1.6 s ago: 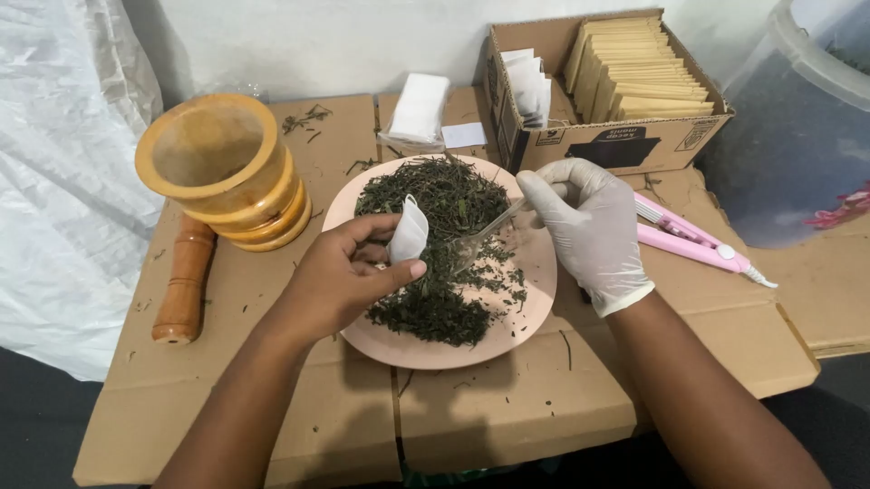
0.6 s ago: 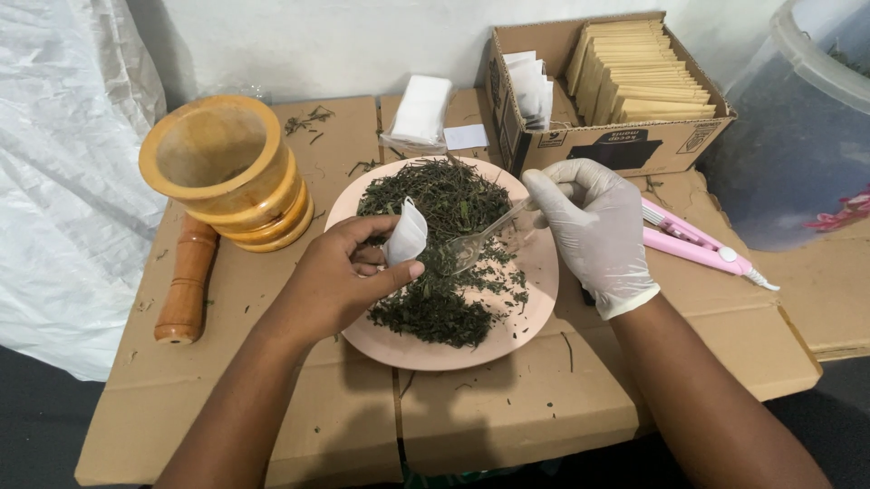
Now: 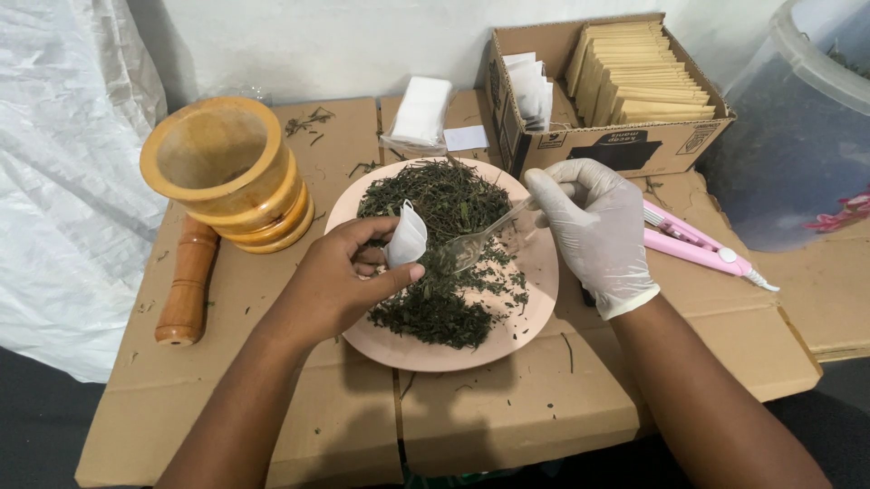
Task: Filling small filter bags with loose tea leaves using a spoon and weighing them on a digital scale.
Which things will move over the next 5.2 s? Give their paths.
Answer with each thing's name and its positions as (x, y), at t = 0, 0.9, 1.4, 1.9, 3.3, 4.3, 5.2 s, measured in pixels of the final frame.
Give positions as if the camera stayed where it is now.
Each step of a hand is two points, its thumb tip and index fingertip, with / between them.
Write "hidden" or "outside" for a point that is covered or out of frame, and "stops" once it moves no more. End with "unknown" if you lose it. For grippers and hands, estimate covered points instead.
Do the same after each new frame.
small white filter bag: (405, 238) (425, 248) (410, 241) (408, 241) (432, 253) (428, 244) (423, 242)
clear plastic spoon: (496, 228) (483, 241) (492, 233) (507, 222) (503, 223) (506, 224) (508, 207)
left hand: (423, 276)/(404, 229) (438, 289)/(426, 242) (422, 281)/(408, 232) (424, 282)/(408, 233) (442, 281)/(426, 230) (431, 269)/(414, 224) (423, 268)/(415, 219)
right hand: (524, 174)/(534, 182) (491, 200)/(502, 203) (506, 186)/(519, 192) (542, 164)/(548, 170) (519, 192)/(533, 187) (544, 203)/(569, 187) (574, 210)/(588, 197)

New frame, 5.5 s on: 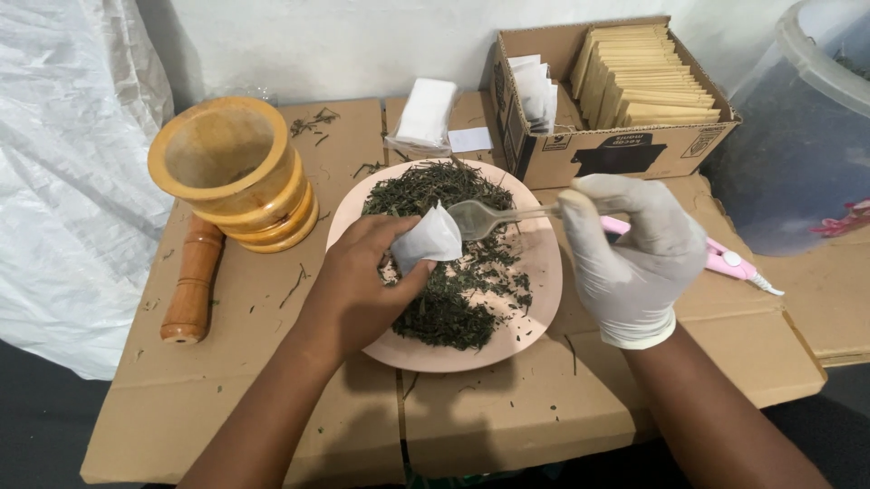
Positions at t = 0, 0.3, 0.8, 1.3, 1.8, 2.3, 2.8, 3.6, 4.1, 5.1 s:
small white filter bag: (428, 239) (445, 233) (448, 235) (433, 241) (430, 252) (417, 248) (408, 250) (428, 255) (413, 247) (421, 255)
clear plastic spoon: (517, 215) (505, 213) (508, 211) (504, 210) (489, 222) (489, 215) (524, 230) (488, 243) (490, 236) (509, 211)
left hand: (424, 264)/(417, 219) (441, 265)/(419, 194) (405, 244)/(392, 198) (452, 276)/(410, 189) (442, 273)/(423, 211) (422, 262)/(411, 220) (421, 263)/(405, 226) (437, 263)/(429, 238) (422, 255)/(413, 231) (436, 270)/(422, 225)
right hand: (569, 191)/(584, 188) (547, 189)/(557, 183) (550, 171)/(557, 169) (549, 172)/(556, 168) (520, 193)/(526, 186) (527, 187)/(521, 183) (558, 165)/(550, 182) (509, 195)/(510, 214) (524, 182)/(523, 196) (569, 161)/(561, 170)

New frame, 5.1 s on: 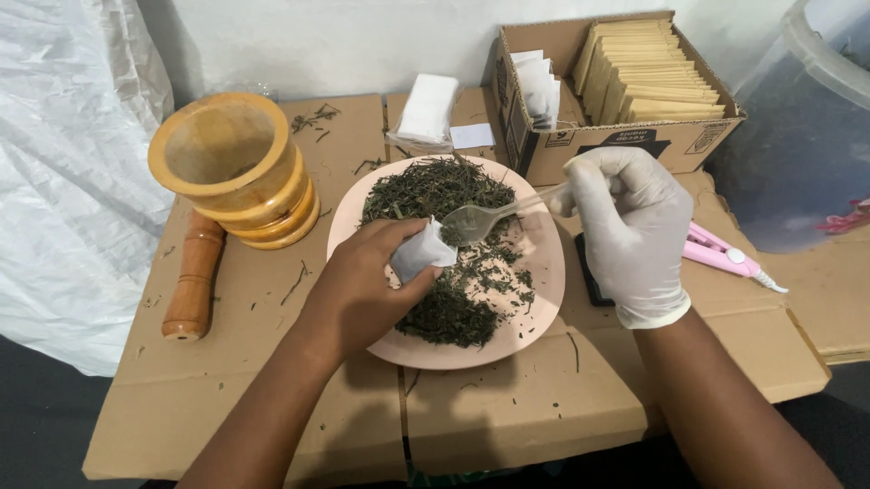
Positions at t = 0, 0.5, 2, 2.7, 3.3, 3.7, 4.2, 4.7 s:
small white filter bag: (423, 253) (419, 249) (440, 236) (460, 240) (450, 230) (447, 231) (458, 224) (455, 210)
clear plastic spoon: (513, 208) (512, 203) (486, 280) stops
left hand: (438, 268)/(424, 223) (436, 264)/(422, 221) (443, 247)/(431, 223) (447, 254)/(437, 226) (425, 242)/(415, 222) (455, 262)/(438, 222) (436, 245)/(419, 221) (449, 249)/(446, 217)
right hand: (573, 158)/(565, 167) (584, 153)/(574, 162) (467, 244)/(463, 240) (458, 258)/(469, 260) (470, 237)/(481, 245) (469, 240)/(472, 250) (468, 243)/(468, 240) (469, 237)/(465, 219)

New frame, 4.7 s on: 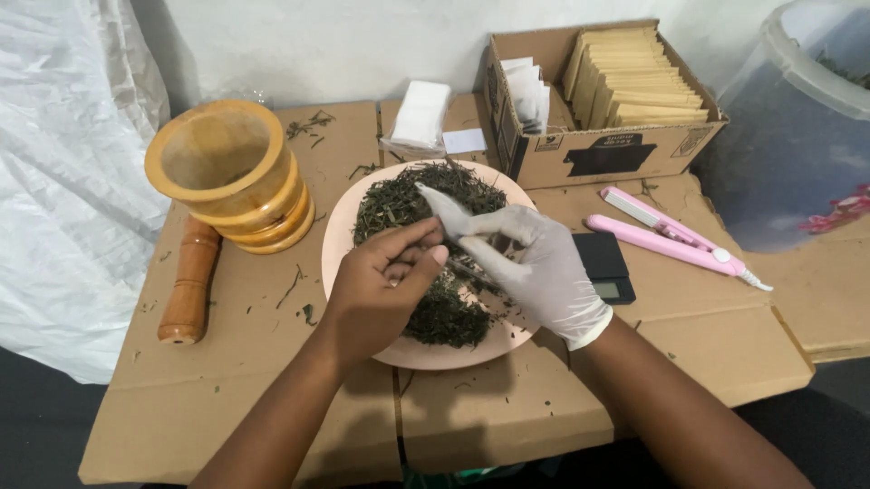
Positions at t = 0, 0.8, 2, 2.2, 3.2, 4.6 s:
small white filter bag: (446, 213) (422, 217) (457, 231) (481, 219) (571, 200) (590, 210)
left hand: (441, 252)/(438, 220) (409, 231)/(418, 211) (416, 231)/(429, 215) (441, 225)/(450, 211) (546, 214)/(557, 204) (559, 223)/(566, 209)
right hand: (460, 240)/(456, 223) (460, 257)/(453, 194) (485, 236)/(463, 205) (515, 211)/(494, 196) (593, 259)/(586, 173) (599, 238)/(609, 180)

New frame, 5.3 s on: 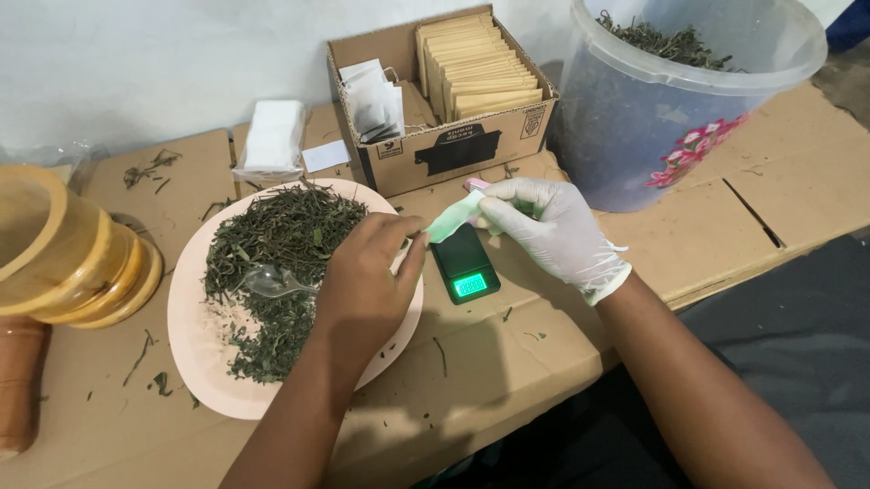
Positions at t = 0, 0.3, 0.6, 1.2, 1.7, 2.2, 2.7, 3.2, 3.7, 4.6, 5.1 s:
small white filter bag: (454, 216) (455, 215) (454, 214) (454, 216) (453, 216) (463, 224) (470, 242) stops
left hand: (421, 236)/(425, 221) (420, 240)/(426, 225) (417, 242)/(428, 228) (413, 239)/(429, 224) (416, 242)/(431, 229) (433, 261)/(456, 253) (434, 295)/(455, 281) (432, 270)/(454, 257) (439, 267)/(450, 255) stops
right hand: (471, 205)/(462, 198) (471, 206)/(462, 200) (474, 202)/(462, 201) (483, 200)/(467, 195) (481, 202)/(467, 192) (486, 210)/(473, 202) (484, 233)/(476, 225) (493, 215)/(486, 205) (490, 218)/(480, 199) (477, 219)/(470, 207) (477, 220)/(470, 208)

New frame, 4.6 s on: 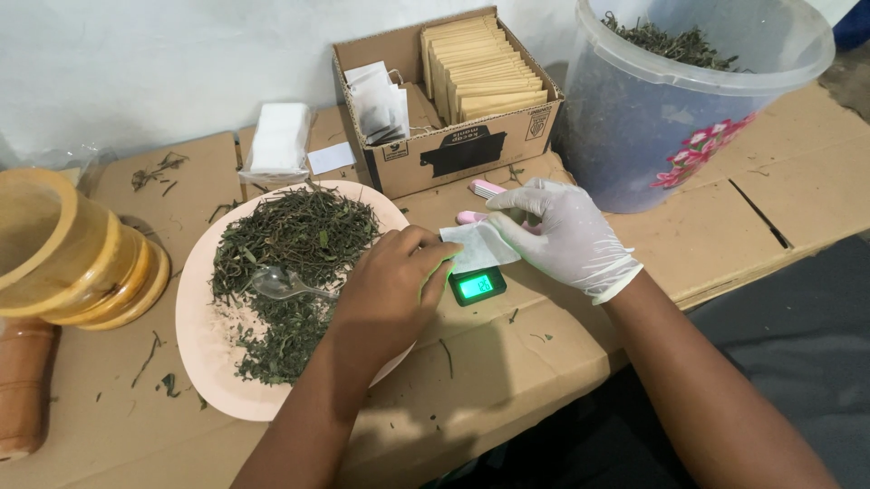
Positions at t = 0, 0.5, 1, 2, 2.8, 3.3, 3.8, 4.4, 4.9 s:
small white filter bag: (480, 246) (480, 246) (476, 248) (451, 228) (415, 188) (350, 224) (303, 267) (263, 262) (256, 274)
clear plastic spoon: (311, 291) (311, 291) (311, 291) (311, 291) (311, 291) (311, 291) (311, 291) (333, 296) (319, 283)
left hand: (444, 269)/(456, 254) (444, 269)/(456, 253) (444, 269)/(455, 254) (433, 246)/(438, 229) (387, 226)/(396, 194) (340, 258)/(316, 209) (301, 278)/(288, 251) (257, 282)/(258, 269) (228, 290)/(245, 283)
right hand: (483, 220)/(476, 208) (482, 222)/(476, 209) (474, 232)/(471, 216) (462, 238)/(453, 223) (446, 211)/(440, 169) (393, 219)/(384, 193) (339, 287)/(317, 245) (361, 314)/(374, 296) (361, 281)/(354, 273)

